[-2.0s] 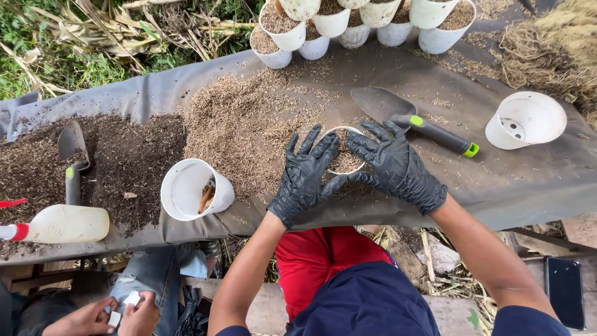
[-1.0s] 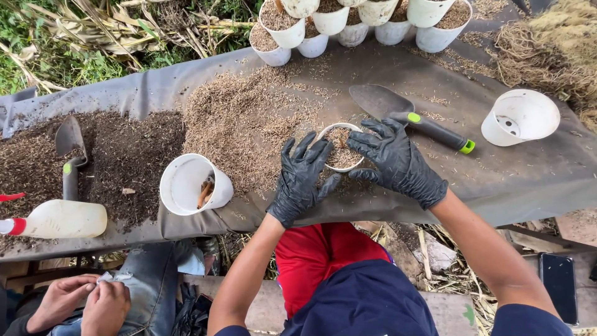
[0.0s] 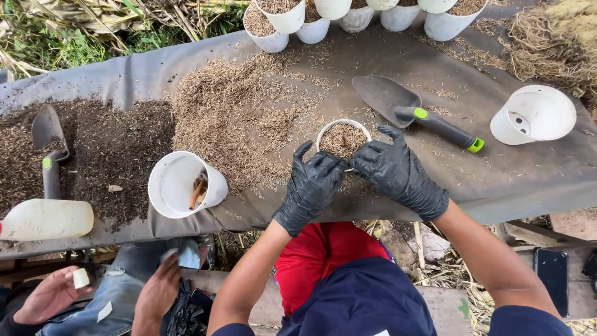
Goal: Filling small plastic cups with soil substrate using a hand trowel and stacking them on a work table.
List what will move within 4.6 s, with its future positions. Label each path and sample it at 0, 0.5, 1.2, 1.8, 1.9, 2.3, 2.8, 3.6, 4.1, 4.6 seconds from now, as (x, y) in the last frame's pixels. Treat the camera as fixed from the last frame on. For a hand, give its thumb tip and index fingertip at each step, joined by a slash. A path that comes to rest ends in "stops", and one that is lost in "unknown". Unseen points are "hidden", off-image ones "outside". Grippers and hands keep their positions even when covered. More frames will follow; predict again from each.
left hand: (342, 168)/(346, 166) (341, 170)/(336, 158) (343, 169)/(341, 157) (342, 171)/(340, 147) (339, 169)/(335, 134) (348, 171)/(342, 133) (350, 176)/(343, 133) (343, 169)/(335, 142) (345, 172)/(335, 145) (345, 170)/(336, 132)
right hand: (350, 172)/(356, 159) (351, 172)/(361, 163) (350, 172)/(357, 158) (350, 177)/(349, 150) (352, 176)/(349, 139) (351, 176)/(341, 133) (354, 175)/(343, 138) (357, 171)/(360, 144) (359, 170)/(365, 151) (357, 171)/(353, 137)

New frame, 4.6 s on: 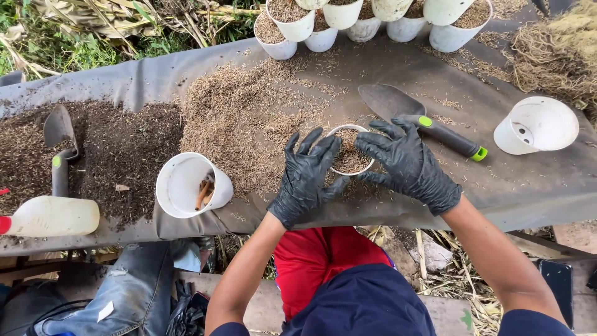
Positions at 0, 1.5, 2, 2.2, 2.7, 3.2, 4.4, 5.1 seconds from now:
left hand: (350, 176)/(342, 138) (356, 181)/(354, 158) (346, 173)/(347, 172) (349, 177)/(345, 167) (344, 169)/(340, 173) (349, 173)/(345, 167) (348, 171)/(349, 139) (349, 173)/(342, 139)
right hand: (362, 177)/(358, 144) (356, 182)/(353, 167) (353, 178)/(368, 172) (353, 179)/(365, 171) (357, 176)/(370, 170) (351, 179)/(361, 168) (358, 178)/(349, 138) (361, 181)/(358, 145)

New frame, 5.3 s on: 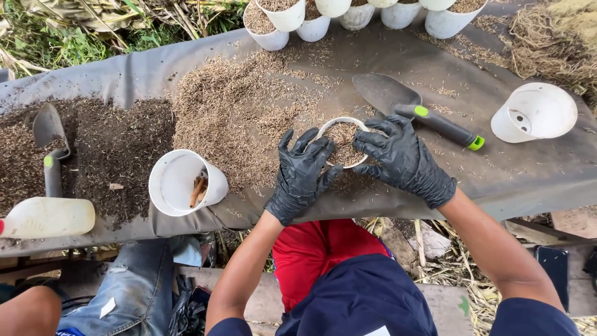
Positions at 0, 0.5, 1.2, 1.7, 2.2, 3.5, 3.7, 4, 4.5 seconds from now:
grey hand trowel with green accents: (418, 111) (418, 111) (418, 111) (418, 111) (418, 111) (398, 94) (366, 88) (341, 97) (298, 94)
left hand: (344, 168)/(335, 141) (344, 170)/(344, 146) (346, 170)/(348, 151) (344, 172)/(346, 152) (341, 174)/(344, 147) (242, 103)/(231, 84) (211, 64)/(203, 54) (210, 48)/(202, 56) (245, 79)/(262, 78)
right hand: (357, 174)/(357, 145) (350, 178)/(349, 153) (353, 174)/(347, 153) (350, 177)/(348, 151) (359, 173)/(361, 143) (413, 88)/(393, 84) (380, 89)/(366, 90) (347, 100)/(346, 96) (310, 94)/(312, 91)

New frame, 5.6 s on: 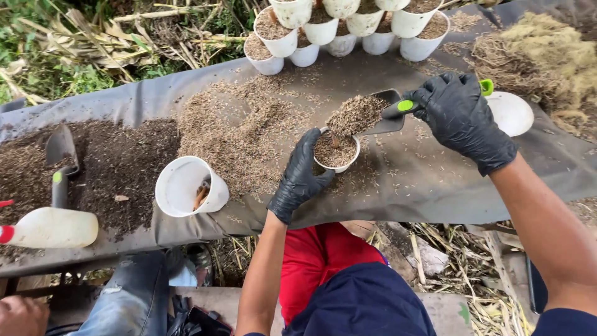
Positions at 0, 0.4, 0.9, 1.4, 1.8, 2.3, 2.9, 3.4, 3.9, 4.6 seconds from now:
grey hand trowel with green accents: (402, 107) (406, 111) (406, 109) (409, 107) (413, 109) (412, 108) (418, 108) (414, 110) (415, 109) (405, 129)
left hand: (333, 168)/(317, 131) (345, 168)/(319, 132) (351, 168)/(321, 127) (355, 169)/(323, 126) (352, 170)/(325, 127) (355, 168)/(325, 127) (358, 169)/(325, 126) (359, 168)/(327, 126) (362, 168)/(326, 126) (362, 162)/(322, 128)
right hand: (414, 105)/(414, 91) (415, 109)/(423, 92) (414, 107)/(416, 91) (420, 104)/(424, 89) (425, 103)/(430, 88) (423, 103)/(420, 92) (429, 104)/(426, 94) (424, 106)/(420, 96) (425, 106)/(423, 95) (427, 110)/(421, 108)

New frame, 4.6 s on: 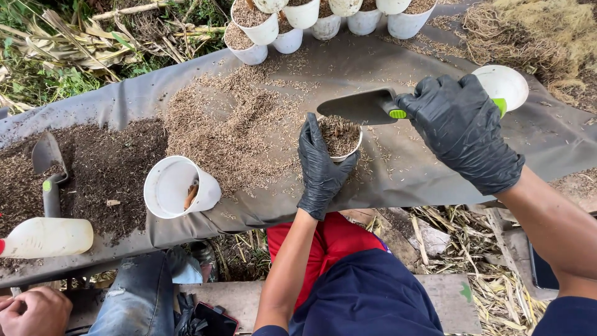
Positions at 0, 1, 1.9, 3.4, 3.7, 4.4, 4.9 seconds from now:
grey hand trowel with green accents: (396, 112) (405, 119) (401, 118) (429, 126) (420, 122) (347, 77) (296, 96)
left hand: (355, 150)/(311, 117) (340, 162)/(326, 127) (347, 170)/(336, 135) (344, 162)/(331, 122) (346, 161)/(331, 120) (294, 145)/(249, 119) (283, 118)/(240, 91)
right hand: (417, 91)/(412, 89) (412, 112)/(426, 98) (415, 118)/(407, 97) (449, 122)/(429, 105) (441, 121)/(423, 102) (348, 82)/(360, 69) (308, 100)/(305, 88)

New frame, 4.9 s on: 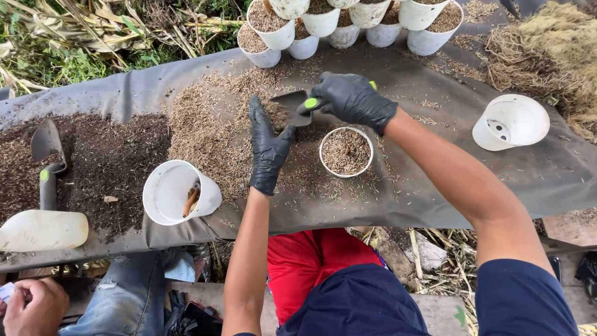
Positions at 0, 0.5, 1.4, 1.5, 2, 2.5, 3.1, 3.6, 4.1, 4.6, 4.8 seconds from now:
grey hand trowel with green accents: (309, 105) (391, 96) (438, 130) (440, 130) (440, 131) (442, 130) (441, 132) (437, 135) (435, 138) (423, 138) (413, 139)
left hand: (293, 127)/(252, 95) (338, 170)/(302, 122) (360, 174)/(332, 129) (363, 174)/(329, 128) (359, 177)/(329, 129) (360, 178)/(329, 129) (363, 177)/(328, 129) (365, 178)/(327, 130) stops
right hand: (321, 111)/(319, 98) (403, 103)/(395, 87) (447, 134)/(447, 116) (448, 134)/(449, 116) (449, 138)/(453, 118) (452, 139)/(453, 119) (453, 138)/(450, 119) (441, 138)/(444, 122) (446, 142)/(445, 125) (437, 137)/(439, 124) (429, 135)/(423, 123)

